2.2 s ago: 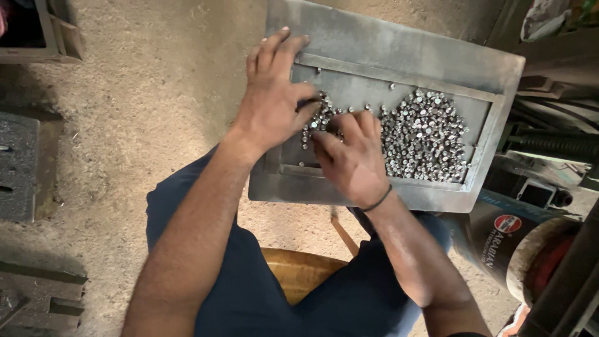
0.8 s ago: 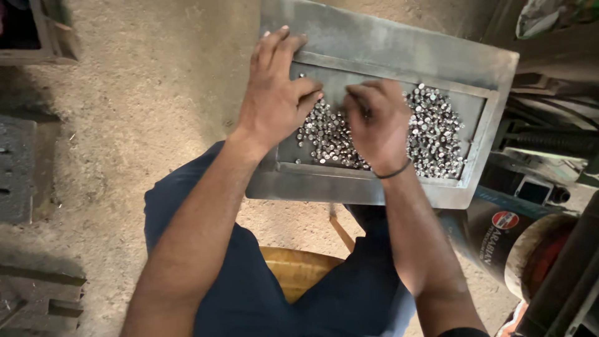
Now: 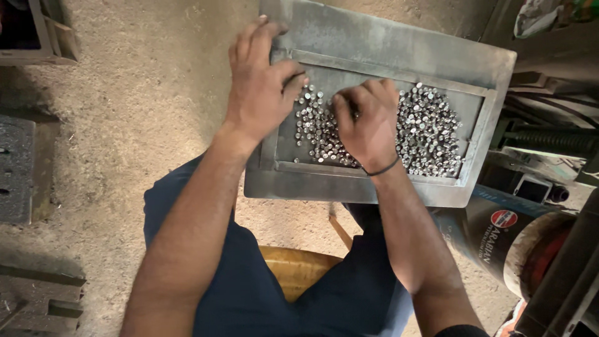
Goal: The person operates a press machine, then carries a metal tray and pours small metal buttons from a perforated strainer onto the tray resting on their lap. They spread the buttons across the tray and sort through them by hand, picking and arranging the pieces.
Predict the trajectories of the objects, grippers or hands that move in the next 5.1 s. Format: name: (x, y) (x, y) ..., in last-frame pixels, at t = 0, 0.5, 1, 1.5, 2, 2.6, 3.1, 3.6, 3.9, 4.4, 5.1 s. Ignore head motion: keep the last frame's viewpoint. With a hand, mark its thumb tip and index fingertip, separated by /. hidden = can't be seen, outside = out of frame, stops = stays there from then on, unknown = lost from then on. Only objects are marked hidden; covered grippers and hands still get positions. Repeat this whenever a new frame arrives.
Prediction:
left hand: (308, 84)/(300, 76) (311, 91)/(302, 84) (309, 101)/(302, 92) (304, 95)/(298, 88) (311, 96)/(305, 87) (307, 112)/(301, 104) (310, 115)/(301, 105) (306, 92)/(297, 85) (298, 83)/(294, 77) (295, 79)/(289, 73) (282, 127)/(281, 115)
right hand: (336, 96)/(339, 98) (328, 97)/(331, 99) (320, 100)/(327, 101) (313, 103)/(320, 102) (325, 96)/(329, 93) (336, 99)/(340, 97) (327, 107)/(331, 105) (335, 104)/(340, 106) (335, 102)/(337, 102) (323, 116)/(327, 114) (321, 110)/(328, 108)

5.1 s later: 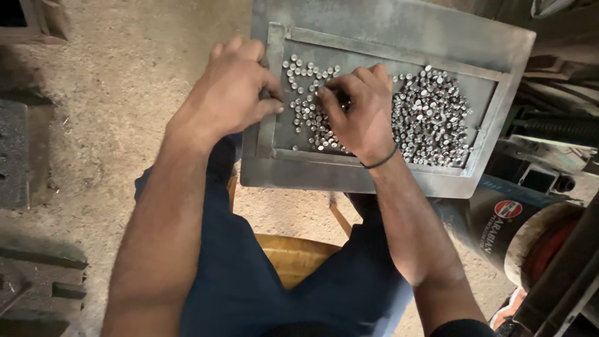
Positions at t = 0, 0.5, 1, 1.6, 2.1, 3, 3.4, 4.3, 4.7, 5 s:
left hand: (279, 110)/(279, 97) (289, 110)/(286, 100) (292, 111)/(291, 96) (294, 94)/(286, 85) (301, 111)/(298, 100) (304, 98)/(296, 92) (303, 117)/(301, 109) (301, 115)/(299, 107) (309, 102)/(303, 97) (307, 119)/(305, 113)
right hand: (321, 92)/(328, 90) (321, 95)/(324, 91) (319, 99)/(323, 97) (310, 105)/(312, 99) (312, 108)/(315, 103) (313, 107)/(317, 102) (323, 109)/(324, 103) (329, 114)/(330, 107) (327, 107)/(330, 102) (329, 100)/(334, 96)

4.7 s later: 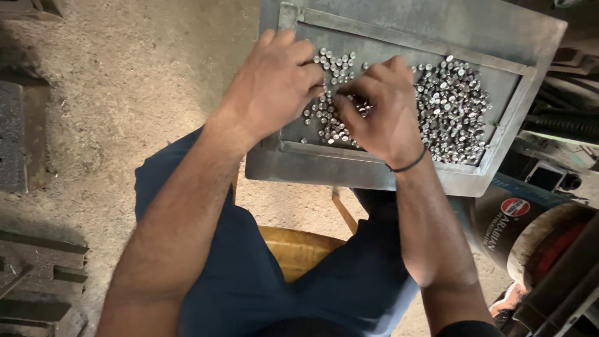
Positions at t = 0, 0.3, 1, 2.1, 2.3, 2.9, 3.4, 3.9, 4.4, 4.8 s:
left hand: (319, 92)/(313, 86) (316, 110)/(315, 103) (315, 104)/(307, 95) (303, 96)/(300, 88) (302, 95)/(297, 86) (313, 99)/(306, 92) (317, 109)/(315, 104) (312, 113)/(311, 105) (304, 107)/(307, 103) (301, 105)/(303, 97)
right hand: (339, 98)/(342, 93) (341, 91)/(346, 87) (337, 93)/(348, 91) (343, 96)/(350, 92) (341, 92)/(346, 89) (349, 78)/(354, 75) (348, 82)/(354, 78) (349, 96)/(352, 92) (346, 109)/(348, 103) (342, 108)/(347, 102)

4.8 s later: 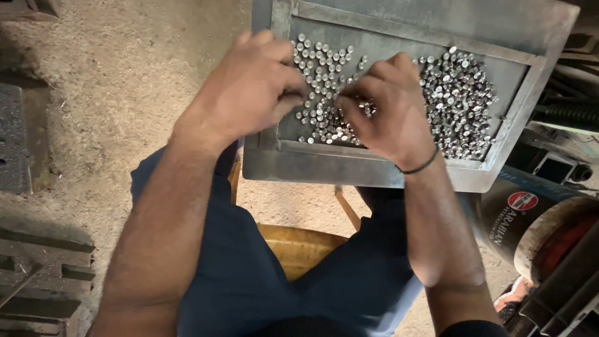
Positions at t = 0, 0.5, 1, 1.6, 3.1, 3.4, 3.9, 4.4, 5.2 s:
left hand: (298, 103)/(300, 94) (310, 107)/(310, 101) (319, 115)/(317, 109) (322, 108)/(315, 98) (323, 122)/(318, 112) (318, 104)/(314, 99) (315, 125)/(309, 118) (314, 115)/(309, 106) (324, 123)/(319, 117)
right hand: (340, 104)/(345, 98) (344, 100)/(349, 96) (344, 102)/(350, 96) (341, 107)/(345, 99) (339, 108)/(344, 102) (332, 123)/(336, 112) (338, 126)/(340, 117) (335, 128)/(337, 119) (340, 110)/(346, 105)

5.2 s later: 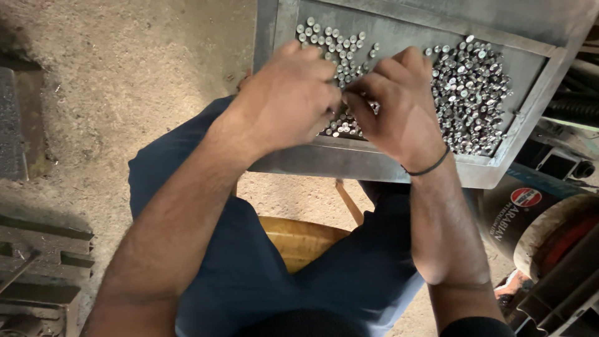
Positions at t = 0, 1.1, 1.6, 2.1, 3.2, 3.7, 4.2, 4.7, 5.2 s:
left hand: (329, 114)/(324, 107) (318, 123)/(316, 120) (308, 114)/(307, 111) (304, 108)/(304, 100) (306, 107)/(306, 110) (306, 118)/(303, 122) (316, 124)/(312, 124) (309, 78)/(302, 75) (347, 91)/(341, 86)
right hand: (347, 100)/(353, 95) (339, 125)/(342, 115) (337, 131)/(340, 122) (337, 129)/(339, 120) (338, 119)/(343, 113) (331, 129)/(338, 121) (343, 134)/(343, 122) (331, 127)/(334, 121) (354, 121)/(384, 76)

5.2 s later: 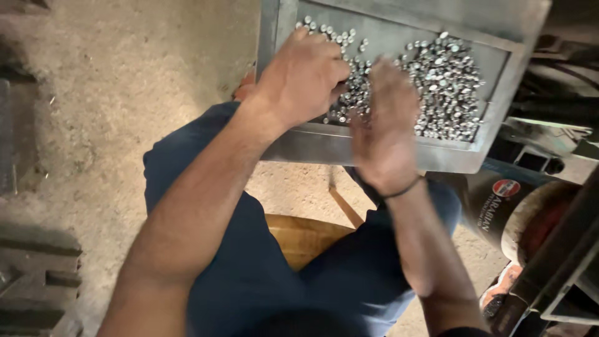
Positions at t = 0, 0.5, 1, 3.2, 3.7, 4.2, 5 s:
left hand: (340, 86)/(334, 82) (348, 75)/(343, 73) (339, 50)/(331, 50) unknown
right hand: (348, 113)/(372, 69) (369, 98)/(426, 57) (306, 103)/(356, 39) (332, 229)/(327, 219) (335, 230)/(335, 228) (337, 238)/(334, 234) (324, 182)/(333, 180)

